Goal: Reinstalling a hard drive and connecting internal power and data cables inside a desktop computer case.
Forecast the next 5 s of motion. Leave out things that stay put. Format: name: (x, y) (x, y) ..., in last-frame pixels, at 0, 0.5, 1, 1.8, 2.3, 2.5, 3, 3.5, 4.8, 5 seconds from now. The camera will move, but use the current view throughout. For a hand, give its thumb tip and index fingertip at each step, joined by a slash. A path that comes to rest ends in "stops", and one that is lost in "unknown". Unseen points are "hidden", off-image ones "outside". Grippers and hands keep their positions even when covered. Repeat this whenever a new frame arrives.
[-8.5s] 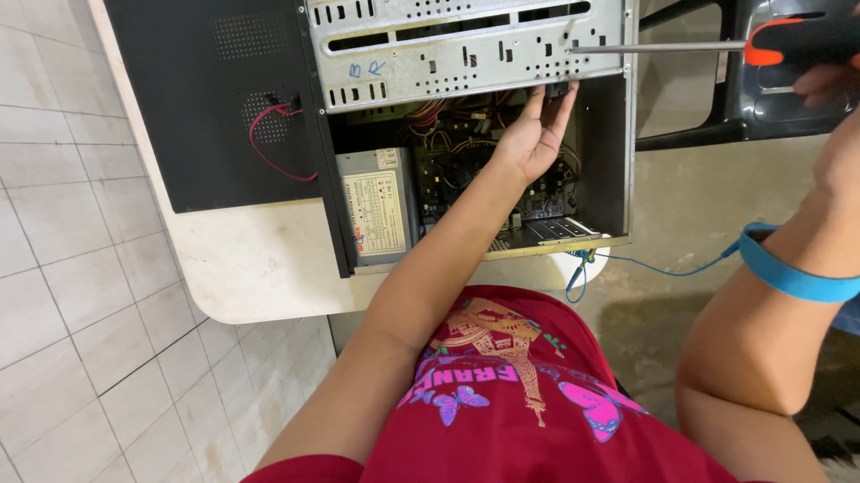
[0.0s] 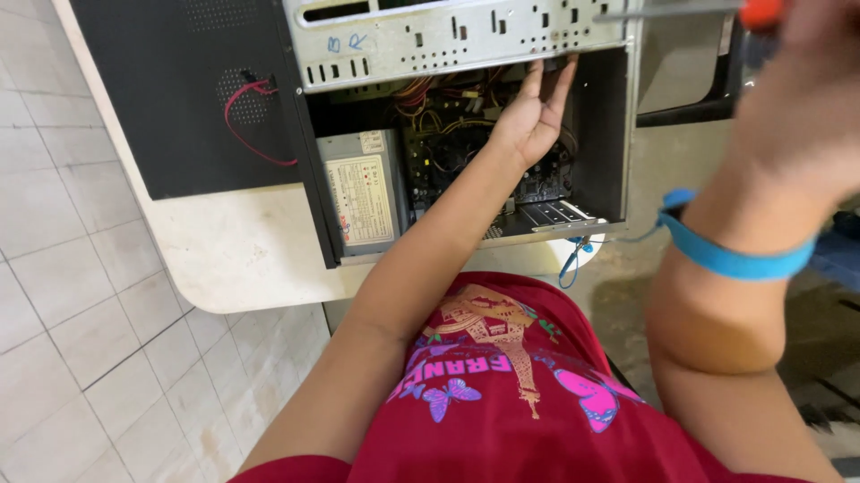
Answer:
orange and black screwdriver: hidden hidden (719, 368) (262, 242) (307, 243) (305, 243) (296, 224) (292, 230) (284, 234) (284, 234)
power cable bundle with orange and black connectors: (464, 114) (464, 114) (464, 114) (464, 114) (464, 114) (464, 114) (464, 114) (464, 114) (516, 127) (513, 136)
left hand: (534, 63)/(545, 59) (538, 65)/(543, 54) (557, 271)/(571, 219) (265, 281)/(280, 273) (294, 264)/(293, 258) (291, 254)/(291, 247) (289, 225)/(283, 214) (280, 241)/(286, 216) (494, 129)/(487, 84) (495, 144)/(491, 113)

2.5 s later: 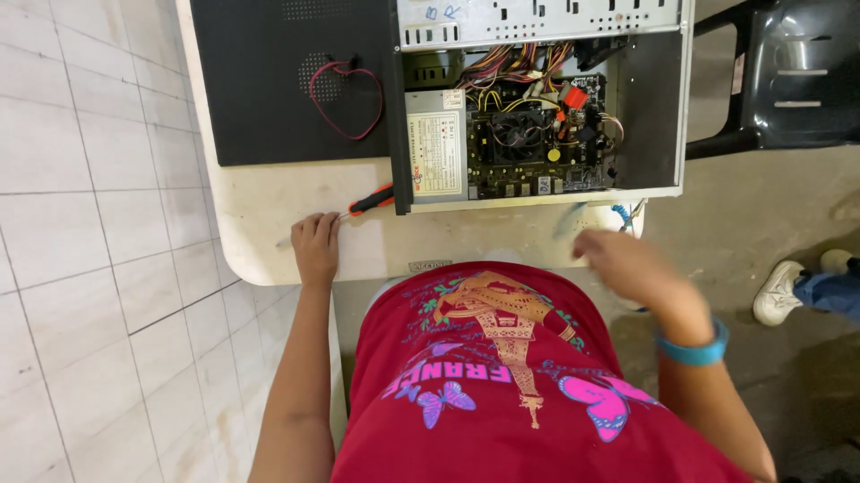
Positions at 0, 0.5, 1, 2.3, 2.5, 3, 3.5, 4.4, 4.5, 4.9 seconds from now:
orange and black screwdriver: (349, 212) (343, 192) (340, 196) stops
power cable bundle with orange and black connectors: (548, 98) (548, 98) (548, 98) (565, 96) (567, 96) (538, 93) (541, 95) (560, 117) (555, 130) (497, 175)
left hand: (336, 220)/(336, 214) (336, 194)/(334, 180) (327, 206)/(338, 180) (543, 97)/(539, 60) (547, 103)/(544, 78) (511, 137)/(528, 62) (498, 106)/(504, 56) (530, 155)/(543, 110) (518, 160)/(539, 121) (527, 91)/(524, 88)
right hand: (588, 249)/(574, 257) (591, 269)/(608, 269) (574, 223)/(578, 235) (570, 105)/(576, 105) (558, 91)/(558, 102) (554, 99)/(530, 84) (586, 104)/(564, 103) (530, 154)/(558, 115) (529, 152)/(548, 125) (507, 186)/(492, 169)

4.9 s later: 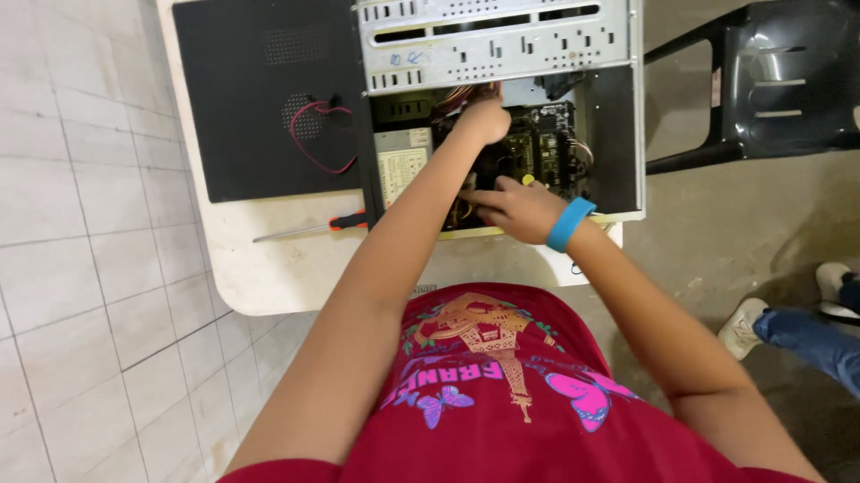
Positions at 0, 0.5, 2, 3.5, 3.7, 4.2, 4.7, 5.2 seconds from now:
power cable bundle with orange and black connectors: (468, 205) (475, 206) (474, 184) stops
24-pin power cable with white connector: (477, 94) (522, 123) (498, 128) (491, 127) (496, 121) (482, 103) stops
left hand: (500, 119)/(499, 115) (525, 117)/(516, 120) (520, 110)/(469, 120) (488, 145)/(495, 119) (490, 135)/(493, 112) (476, 120)/(472, 99) (476, 122)/(473, 107) (474, 121)/(470, 108)
right hand: (479, 214)/(466, 198) (476, 210)/(458, 194) (495, 155)/(531, 110) (508, 142)/(525, 109) (509, 165)/(507, 127) (535, 134)/(514, 109) (470, 181)/(497, 123) (461, 173)/(500, 123)

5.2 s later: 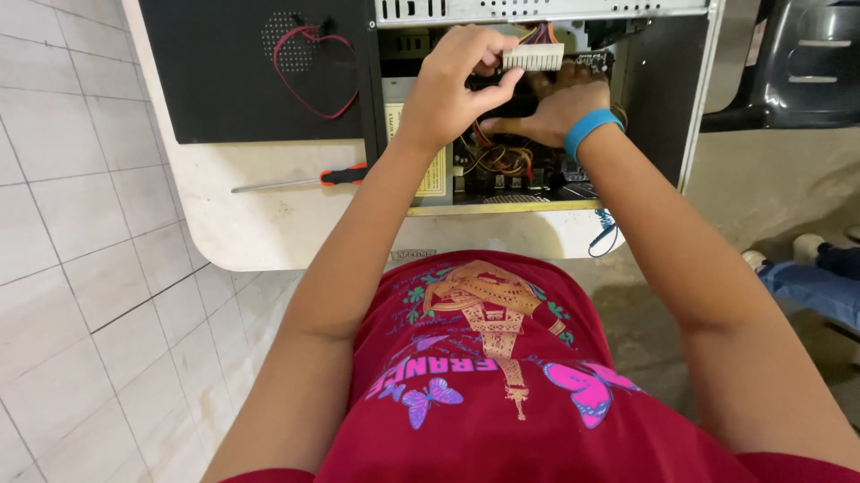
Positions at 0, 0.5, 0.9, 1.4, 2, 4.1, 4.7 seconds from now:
24-pin power cable with white connector: (533, 54) (534, 57) (546, 56) (531, 37) (536, 44) (521, 47) (519, 41)
left hand: (513, 73)/(513, 56) (515, 77)/(514, 60) (508, 71)/(516, 68) (502, 31)/(511, 38) (509, 36)/(510, 49) (480, 31)/(467, 31) (484, 43)/(484, 48)
right hand: (484, 132)/(531, 71) (497, 123)/(543, 71) (547, 64)/(538, 53) (542, 42)/(548, 35) (558, 42)/(553, 41) (527, 72)/(535, 62) (521, 66)/(522, 61)

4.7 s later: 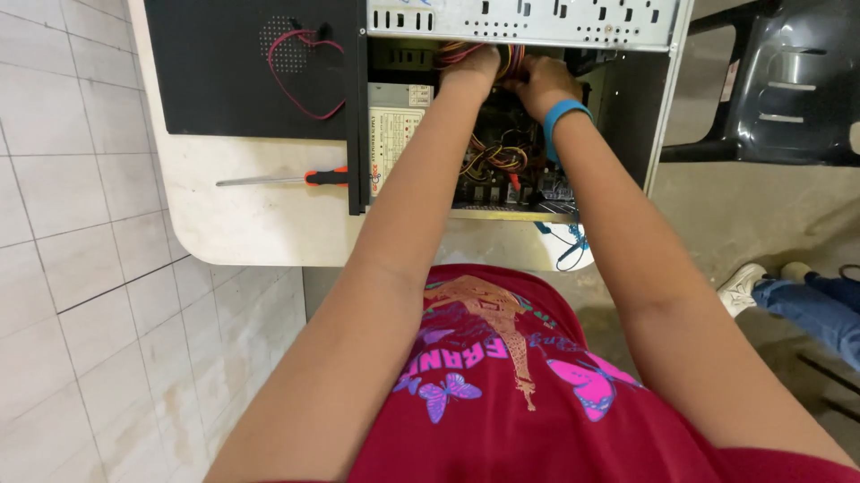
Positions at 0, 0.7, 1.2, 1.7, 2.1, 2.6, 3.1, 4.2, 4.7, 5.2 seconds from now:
power cable bundle with orange and black connectors: (496, 161) (496, 161) (513, 144) (515, 131) (508, 58) (498, 67) (526, 110) (503, 162) (493, 148) (522, 154)
left hand: (477, 63)/(477, 68) (447, 108)/(478, 100) (490, 130)/(504, 126) (478, 132)/(498, 113) (495, 83)/(498, 63) (471, 75)/(494, 46) (517, 113)/(495, 106) (556, 169)/(571, 150) (556, 157)/(586, 156) (526, 112)/(548, 96)
right hand: (508, 86)/(511, 82) (607, 120)/(591, 98) (618, 162)/(598, 149) (519, 140)/(527, 108) (572, 118)/(566, 101) (531, 122)/(530, 80) (590, 71)/(595, 65) (586, 152)/(580, 129) (588, 143)/(574, 133) (531, 135)/(531, 122)

